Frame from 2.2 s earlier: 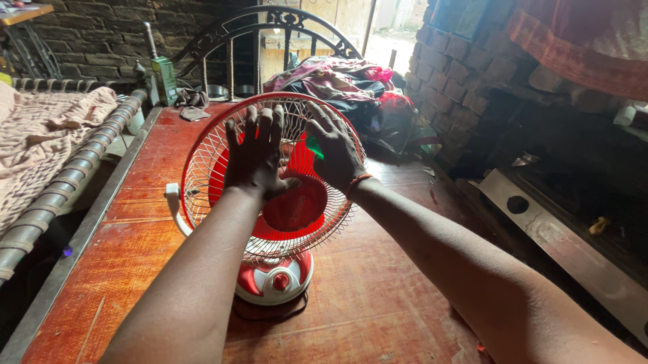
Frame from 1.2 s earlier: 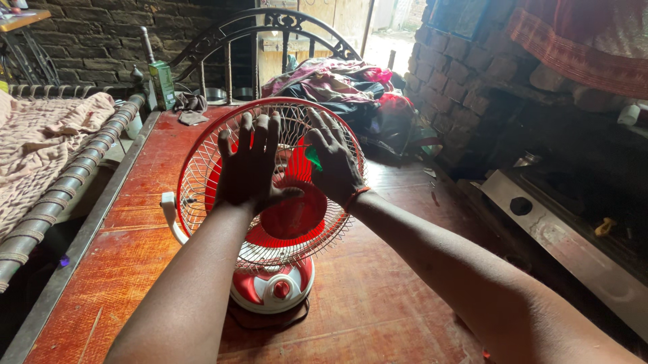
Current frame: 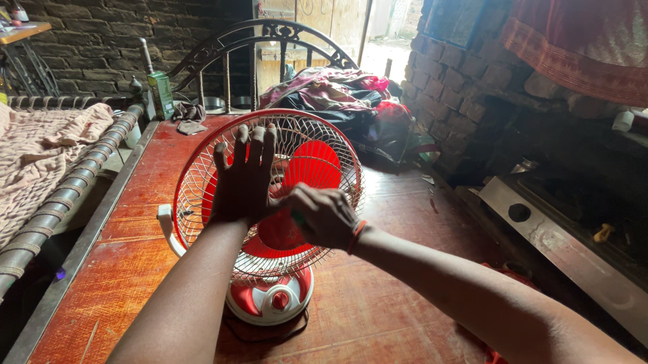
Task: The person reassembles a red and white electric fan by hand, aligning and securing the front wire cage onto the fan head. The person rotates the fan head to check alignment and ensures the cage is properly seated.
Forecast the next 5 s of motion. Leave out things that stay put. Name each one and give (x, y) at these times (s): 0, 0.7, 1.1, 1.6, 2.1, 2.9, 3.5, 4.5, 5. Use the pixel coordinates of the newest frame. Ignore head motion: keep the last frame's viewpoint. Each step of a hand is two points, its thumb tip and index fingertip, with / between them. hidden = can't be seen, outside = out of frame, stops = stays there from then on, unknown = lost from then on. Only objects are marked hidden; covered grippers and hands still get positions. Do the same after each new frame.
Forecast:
green-handled screwdriver: (299, 217) (266, 307) (281, 316) (288, 327) (299, 355) (302, 324) (333, 315) stops
left hand: (302, 191)/(268, 127) (304, 201)/(272, 131) (294, 239)/(314, 221) (269, 283)/(274, 281) (265, 295)/(271, 291) (262, 331)/(262, 325) (266, 328)/(265, 326) (262, 182)/(258, 155) (270, 143)/(248, 115)
right hand: (295, 211)/(287, 205) (271, 306)/(267, 301) (265, 315)/(282, 308) (298, 318)/(269, 325) outside/(293, 355) (290, 332)/(277, 339) (289, 320)/(289, 316) (285, 176)/(292, 149) (276, 140)/(278, 113)

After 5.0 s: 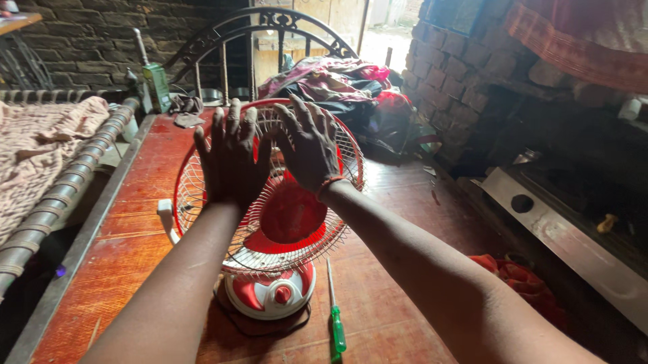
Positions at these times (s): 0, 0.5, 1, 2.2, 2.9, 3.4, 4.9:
left hand: (271, 135)/(248, 107) (260, 145)/(232, 115) (265, 146)/(258, 112) (286, 145)/(262, 114) (287, 149)/(255, 114) (279, 153)/(257, 116) (288, 165)/(238, 128)
right hand: (276, 132)/(279, 104) (276, 145)/(279, 122) (276, 149)/(282, 121) (286, 149)/(290, 109) (285, 150)/(306, 107) (288, 150)/(306, 106) (300, 167)/(327, 116)

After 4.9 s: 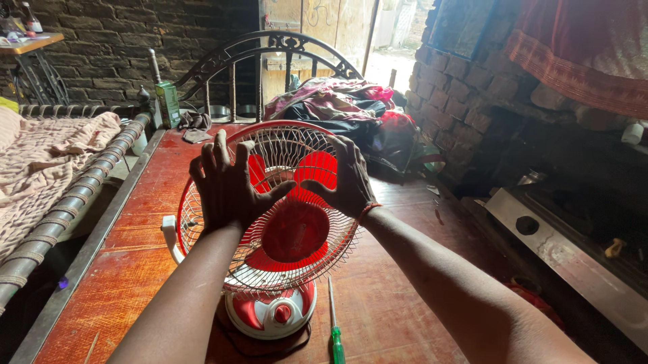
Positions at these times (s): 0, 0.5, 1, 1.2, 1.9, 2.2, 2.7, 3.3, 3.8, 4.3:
left hand: (292, 182)/(244, 146) (291, 185)/(240, 145) (290, 185)/(243, 140) (288, 185)/(242, 141) (279, 173)/(243, 146) (262, 163)/(244, 141) (288, 187)/(242, 142) stops
right hand: (303, 184)/(330, 135) (310, 179)/(338, 136) (294, 157)/(315, 124) (276, 167)/(284, 129) (286, 165)/(293, 127) (316, 148)/(332, 125) (345, 150)/(349, 143) (308, 192)/(325, 124) (326, 207)/(326, 124) (323, 207)/(326, 124)

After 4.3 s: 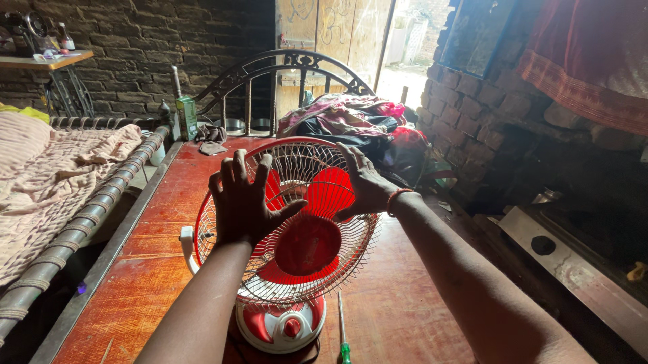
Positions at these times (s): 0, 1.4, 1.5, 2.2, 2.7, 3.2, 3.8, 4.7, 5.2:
right hand: (337, 222)/(341, 141) (340, 226)/(344, 144) (339, 226)/(343, 146) (349, 226)/(344, 149) (340, 232)/(345, 151) (353, 231)/(343, 151) (359, 218)/(343, 151) (345, 225)/(343, 153) (355, 198)/(341, 151)

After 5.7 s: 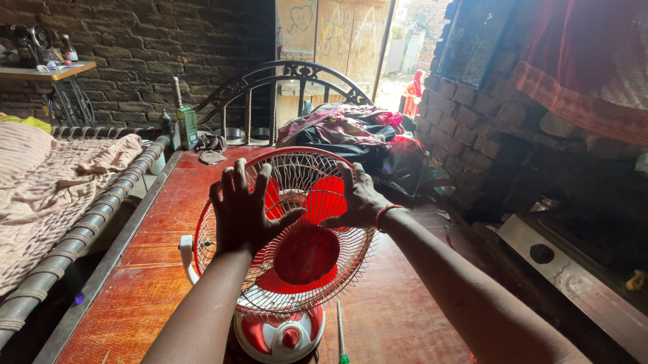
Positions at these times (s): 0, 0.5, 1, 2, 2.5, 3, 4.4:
left hand: (302, 210)/(260, 166) (290, 195)/(260, 164) (277, 188)/(263, 166) (292, 190)/(286, 164) (301, 170)/(288, 148) (304, 179)/(290, 154) (296, 247)/(302, 204)
right hand: (324, 229)/(341, 160) (309, 184)/(329, 151) (297, 180)/(309, 145) (296, 178)/(309, 143) (305, 169)/(311, 146) (305, 176)/(311, 146) (306, 197)/(322, 159)

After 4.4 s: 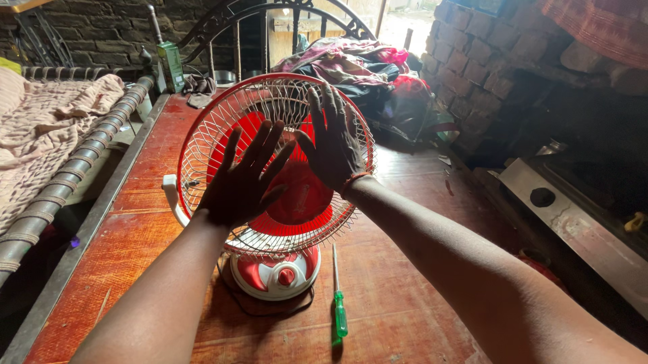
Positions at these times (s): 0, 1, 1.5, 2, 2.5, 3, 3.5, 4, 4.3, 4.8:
left hand: (287, 188)/(291, 140) (284, 123)/(265, 91) (271, 125)/(245, 93) (297, 123)/(269, 88) (266, 104)/(226, 85) (271, 110)/(206, 96) (275, 125)/(208, 95) (279, 136)/(208, 99) (280, 143)/(208, 102) (279, 153)/(215, 114)
right hand: (296, 134)/(314, 90) (288, 115)/(290, 84) (301, 111)/(319, 80) (295, 107)/(303, 80) (298, 128)/(302, 87) (312, 114)/(334, 76) (334, 110)/(348, 97) (334, 165)/(351, 99) (334, 172)/(355, 100) (335, 179)/(360, 104)

